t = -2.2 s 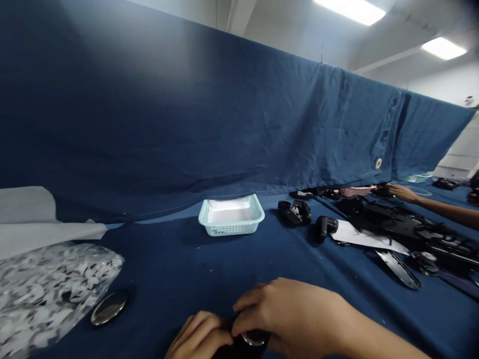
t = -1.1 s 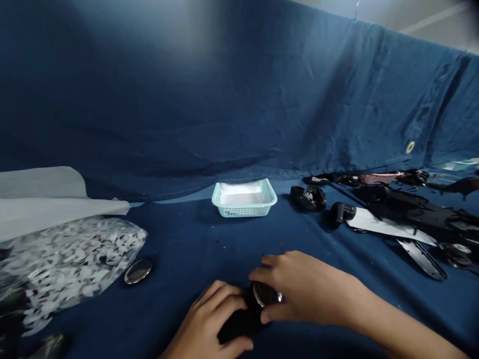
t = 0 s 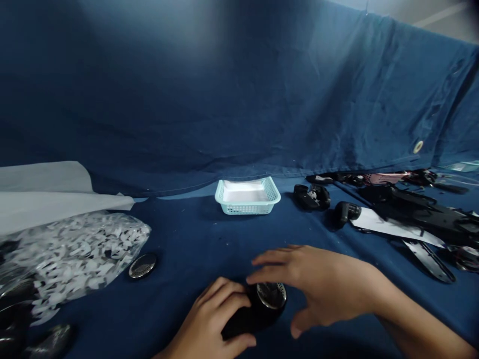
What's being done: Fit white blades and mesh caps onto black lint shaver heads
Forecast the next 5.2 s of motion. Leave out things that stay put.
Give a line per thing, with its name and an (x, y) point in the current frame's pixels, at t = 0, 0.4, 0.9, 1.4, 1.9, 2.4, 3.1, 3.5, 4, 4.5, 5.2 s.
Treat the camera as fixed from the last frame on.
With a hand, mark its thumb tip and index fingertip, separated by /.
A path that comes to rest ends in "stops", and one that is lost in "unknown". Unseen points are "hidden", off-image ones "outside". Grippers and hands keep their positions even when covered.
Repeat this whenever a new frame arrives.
black lint shaver body: (249, 314) (249, 316) (249, 317) (249, 314) (251, 314) (249, 317) (250, 319) (247, 324) (248, 317) (249, 340) (254, 351)
round silver mesh cap: (271, 293) (271, 295) (273, 297) (272, 294) (272, 296) (271, 296) (274, 300) (269, 304) (270, 306) (271, 309) (274, 312)
left hand: (250, 340)/(252, 310) (249, 344)/(254, 311) (250, 346)/(255, 313) (251, 343)/(254, 316) (246, 344)/(254, 312) (250, 346)/(254, 315) (249, 343)/(256, 313) (251, 352)/(255, 319) (253, 336)/(244, 298) outside/(257, 301) outside/(260, 311)
right hand: (290, 340)/(248, 279) (290, 347)/(240, 274) (290, 347)/(265, 294) (272, 332)/(265, 277) (281, 336)/(250, 299) (274, 324)/(265, 296) (267, 319)/(269, 295) (253, 319)/(260, 299) (259, 300)/(261, 297) (288, 331)/(243, 288) outside/(256, 328)

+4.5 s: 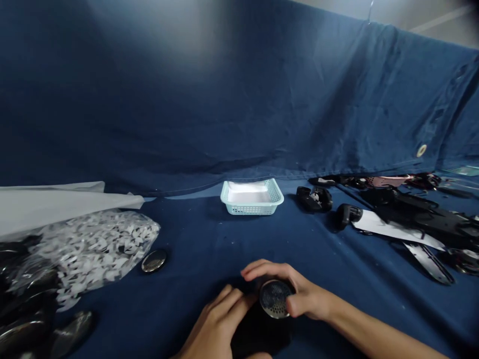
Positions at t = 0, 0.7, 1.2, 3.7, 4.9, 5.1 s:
black lint shaver body: (256, 327) (260, 337) (256, 338) (258, 339) (252, 317) (249, 296)
round silver mesh cap: (276, 299) (279, 301) (278, 313) (285, 325) (276, 301) (275, 296)
left hand: outside/(262, 294) outside/(264, 303) (246, 335)/(251, 314) (247, 349)/(250, 314) (260, 343)/(245, 291) (249, 319)/(244, 270)
right hand: (292, 316)/(249, 281) outside/(263, 315) outside/(254, 321) outside/(254, 326) (283, 357)/(255, 294) (271, 338)/(256, 282)

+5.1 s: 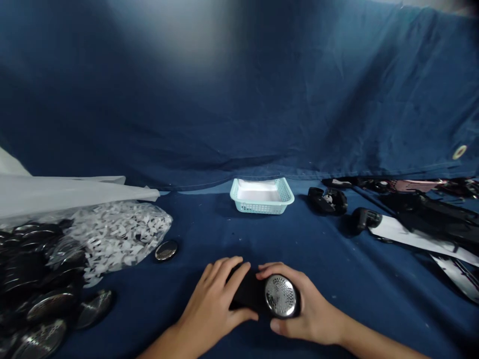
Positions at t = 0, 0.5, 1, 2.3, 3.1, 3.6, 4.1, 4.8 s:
black lint shaver body: (254, 292) (255, 282) (260, 275) (260, 254) (258, 260) (253, 275) (254, 274) (249, 272)
round silver mesh cap: (281, 295) (282, 276) hidden hidden hidden (276, 284) (262, 295) (258, 254)
left hand: (253, 315)/(250, 266) (249, 298)/(244, 260) (234, 280)/(243, 261) (235, 264)/(239, 256) (245, 295)/(242, 258) (225, 286)/(236, 277) (261, 340)/(253, 280) (243, 292)/(248, 259)
right hand: (275, 336)/(262, 279) (275, 306)/(268, 259) (289, 248)/(272, 247) (289, 242)/(270, 264) (289, 247)/(271, 258) (280, 318)/(265, 266) (277, 324)/(265, 262) (279, 272)/(274, 264)

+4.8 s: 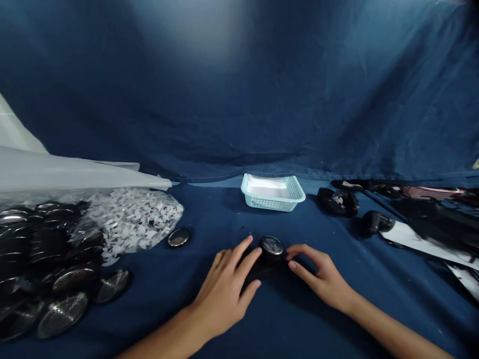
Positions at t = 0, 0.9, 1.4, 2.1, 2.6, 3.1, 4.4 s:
black lint shaver body: (262, 262) (273, 301) (268, 285) (260, 279) (263, 271) stops
round silver mesh cap: (272, 245) (295, 274) (296, 289) (287, 298) (286, 268) (285, 268) (286, 273)
left hand: (255, 281)/(261, 250) (277, 330)/(272, 295) (272, 312)/(270, 260) (260, 293)/(264, 257) (259, 284)/(261, 251) stops
right hand: (291, 264)/(286, 257) (305, 290)/(280, 268) (293, 317)/(278, 275) (286, 316)/(269, 280) (281, 292)/(277, 250) (281, 291)/(277, 247) (284, 296)/(286, 254)

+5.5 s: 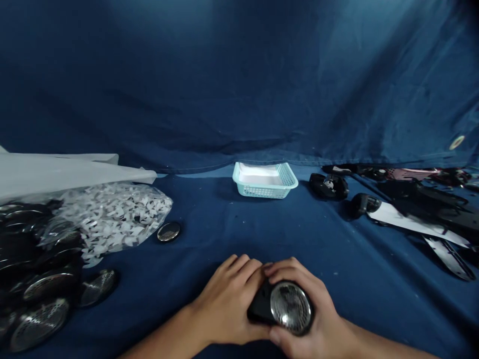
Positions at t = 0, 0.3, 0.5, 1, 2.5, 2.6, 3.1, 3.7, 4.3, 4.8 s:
black lint shaver body: (261, 304) (258, 314) (259, 320) (260, 309) (263, 251) (263, 250) (267, 277) (267, 264) (253, 242) (254, 250)
round silver mesh cap: (290, 306) (284, 318) (286, 325) (283, 307) (290, 245) (290, 245) (285, 241) (279, 235) (274, 240) (274, 232)
left hand: (278, 336)/(268, 282) (281, 354)/(267, 293) (280, 347)/(268, 291) (284, 345)/(260, 284) (245, 262)/(240, 230) (244, 258)/(239, 229) (254, 277)/(245, 256) (255, 278)/(254, 278) (254, 298)/(238, 297) (251, 271)/(249, 265)
right hand: (271, 344)/(271, 287) (266, 356)/(264, 295) outside/(263, 306) (272, 343)/(261, 287) (289, 247)/(283, 238) (285, 249)/(282, 235) (290, 260)/(282, 261) (299, 214)/(292, 208) (261, 176)/(263, 171) (262, 174)/(264, 170)

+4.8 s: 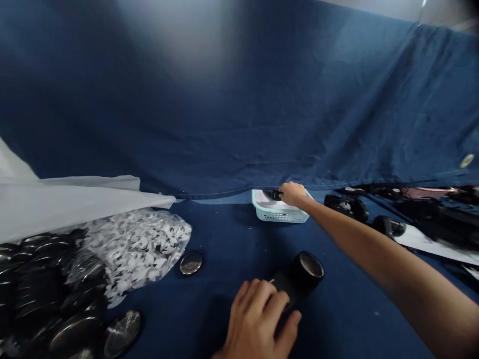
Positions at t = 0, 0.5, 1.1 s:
black lint shaver body: (273, 194) (337, 220) (359, 261)
left hand: (294, 311)/(289, 302) (277, 299)/(279, 266) (280, 299)/(276, 265)
right hand: (280, 196)/(281, 192) (359, 243)/(348, 234) (361, 281)/(354, 266)

